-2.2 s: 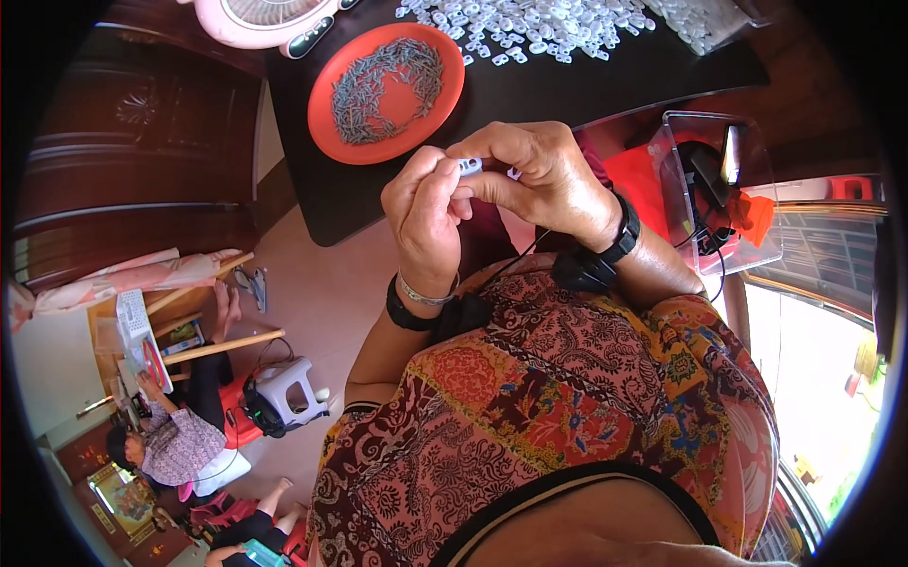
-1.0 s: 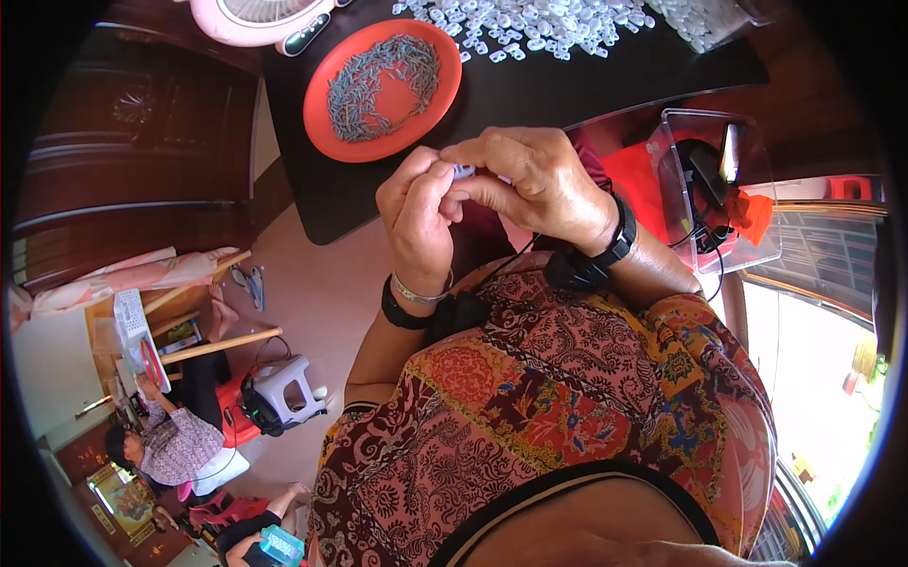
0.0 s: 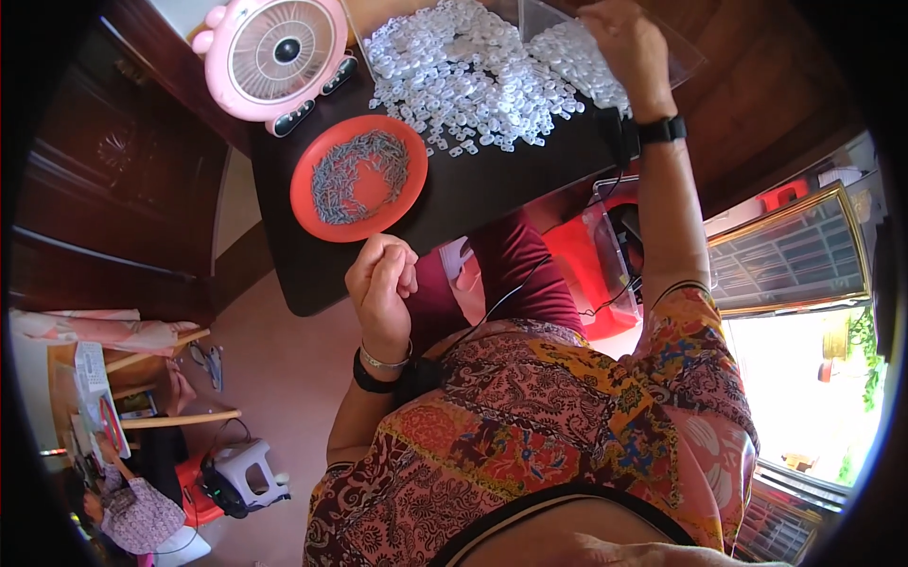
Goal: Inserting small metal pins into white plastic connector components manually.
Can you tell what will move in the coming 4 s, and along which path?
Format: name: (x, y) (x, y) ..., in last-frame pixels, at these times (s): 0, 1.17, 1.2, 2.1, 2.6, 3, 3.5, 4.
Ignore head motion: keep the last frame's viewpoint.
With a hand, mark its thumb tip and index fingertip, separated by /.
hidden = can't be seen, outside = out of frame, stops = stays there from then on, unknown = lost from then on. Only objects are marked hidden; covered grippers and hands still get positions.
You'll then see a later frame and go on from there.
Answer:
left hand: (394, 245)/(411, 259) (398, 239)/(411, 255) (398, 239)/(411, 255) (396, 261)/(411, 278) (409, 272)/(438, 274) (411, 290)/(434, 289) (402, 303)/(422, 307) (370, 283)/(385, 294)
right hand: (585, 21)/(587, 11) (462, 139)/(463, 134) (461, 139)/(462, 134) (453, 130)/(454, 124) (415, 243)/(409, 233) (416, 281)/(409, 281) (415, 304)/(419, 303) (422, 144)/(441, 126)

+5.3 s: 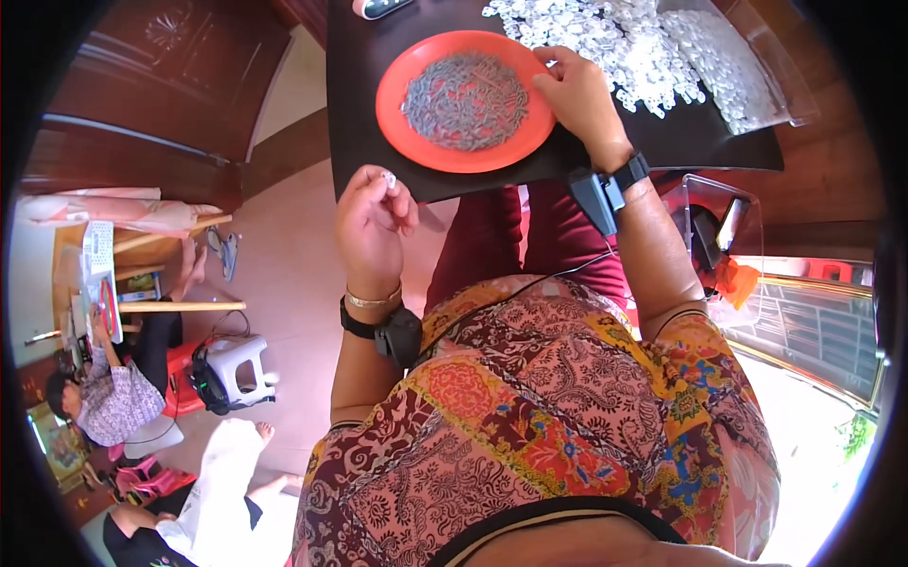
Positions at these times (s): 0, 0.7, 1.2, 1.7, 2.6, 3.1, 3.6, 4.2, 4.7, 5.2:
orange plate of metal pins: (465, 102) (463, 109) (476, 119) (474, 106) (455, 99) stops
white plastic connector piece: (389, 179) (387, 177) (402, 196) (411, 187) (381, 175) (427, 167) (445, 157) (441, 163) stops
left hand: (376, 177)/(392, 189) (374, 177)/(388, 188) (385, 191)/(398, 205) (396, 188)/(414, 197) (378, 178)/(388, 184) (421, 167)/(427, 179) (438, 160)/(443, 173) (434, 166)/(441, 177) stops
right hand: (544, 73)/(541, 56) (539, 71)/(535, 53) (556, 76)/(551, 57) (555, 74)/(556, 53) (530, 66)/(529, 52) (501, 111)/(502, 104) (499, 95)/(493, 90) (503, 96)/(501, 90) (495, 122)/(494, 117) (495, 116)/(487, 112)

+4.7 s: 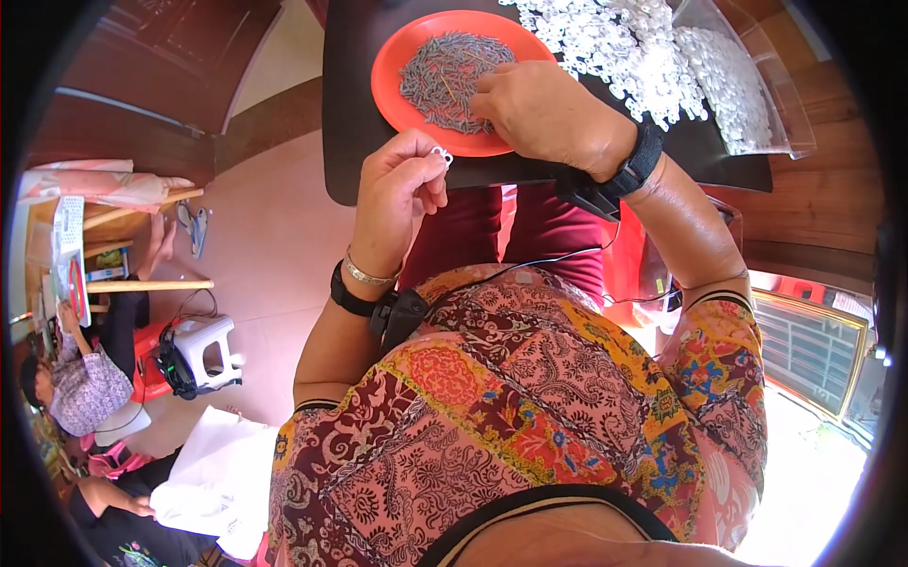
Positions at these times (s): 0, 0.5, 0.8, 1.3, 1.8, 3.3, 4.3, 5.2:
white plastic connector piece: (443, 155) (441, 155) (441, 156) (441, 156) (441, 156) (438, 147) (523, 63) (504, 46)
right hand: (499, 114)/(498, 108) (499, 107)/(491, 102) (495, 110)/(492, 107) (489, 103)/(490, 94) (479, 108)/(480, 101) (490, 92)/(481, 82) (533, 30)/(536, 64) (518, 57)/(517, 66)

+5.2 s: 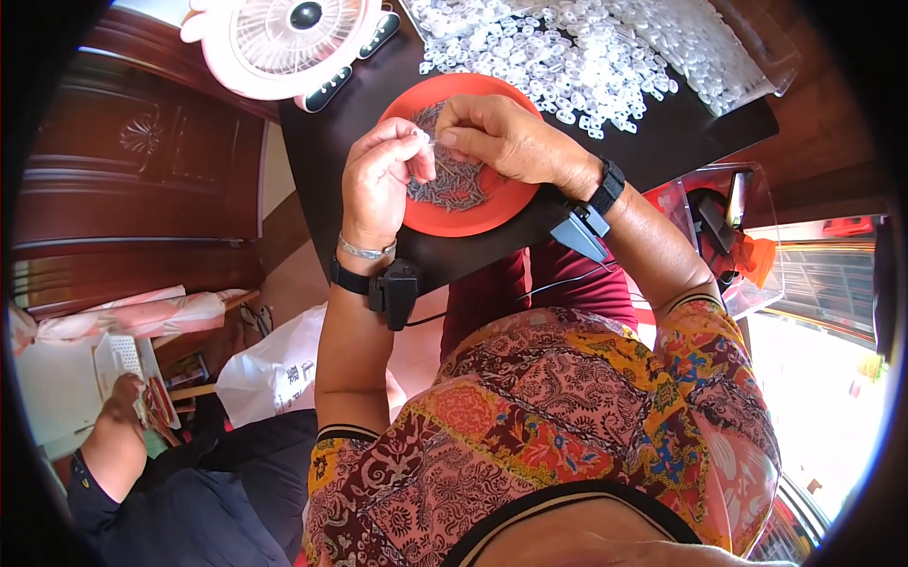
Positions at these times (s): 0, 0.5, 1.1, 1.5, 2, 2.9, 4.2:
white plastic connector piece: (424, 139) (421, 141) (436, 152) (439, 157) (432, 151) (420, 141) (411, 130)
left hand: (410, 135)/(421, 149) (418, 139)/(421, 154) (431, 152)/(432, 166) (434, 161)/(430, 169) (440, 156)/(435, 171) (418, 142)/(416, 156) (404, 133)/(417, 139)
right hand: (445, 140)/(451, 145) (450, 134)/(454, 136) (450, 145)/(449, 143) (452, 149)/(455, 144) (452, 152)/(453, 147) (584, 76)/(583, 64) (422, 99)/(410, 98)

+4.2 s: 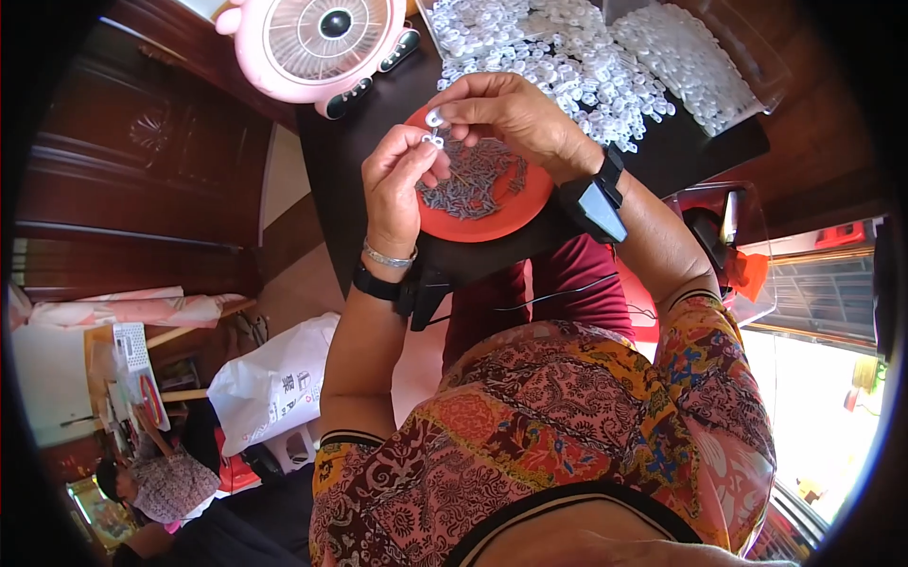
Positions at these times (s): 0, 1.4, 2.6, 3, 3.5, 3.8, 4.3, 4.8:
white plastic connector piece: (434, 118) (435, 130) (434, 134) (433, 134) (436, 143) (435, 144) hidden hidden
right hand: (446, 112)/(434, 111) (444, 128)/(430, 122) (449, 136)/(433, 129) (444, 155)/(428, 134) (436, 168)/(423, 133) (437, 171)/(420, 136) (437, 169)/(433, 154) outside

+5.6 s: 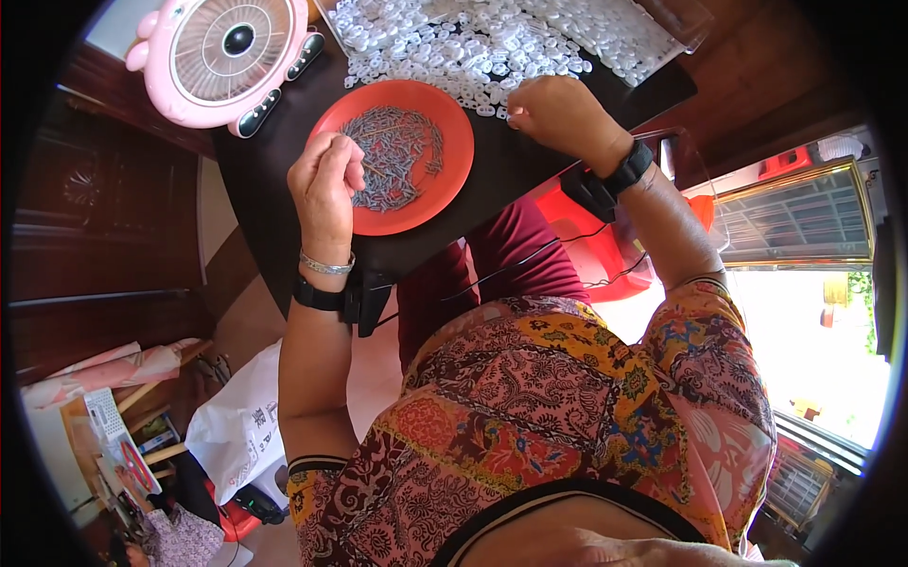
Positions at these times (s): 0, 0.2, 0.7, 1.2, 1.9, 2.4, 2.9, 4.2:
white plastic connector piece: hidden hidden hidden (362, 140) hidden hidden (341, 140) (356, 142)
left hand: (342, 137)/(358, 157) (349, 138)/(362, 157) (357, 143)/(385, 158) (358, 144)/(366, 154) (340, 142)/(363, 151) (347, 142)/(365, 152) (334, 142)/(349, 151) (354, 146)/(362, 159)
right hand: (516, 118)/(522, 113) (513, 109)/(520, 108) (391, 143)/(385, 133) (383, 150)/(374, 134) (369, 142)/(362, 131) (372, 148)/(368, 136) (399, 153)/(390, 136) (376, 129)/(363, 120)

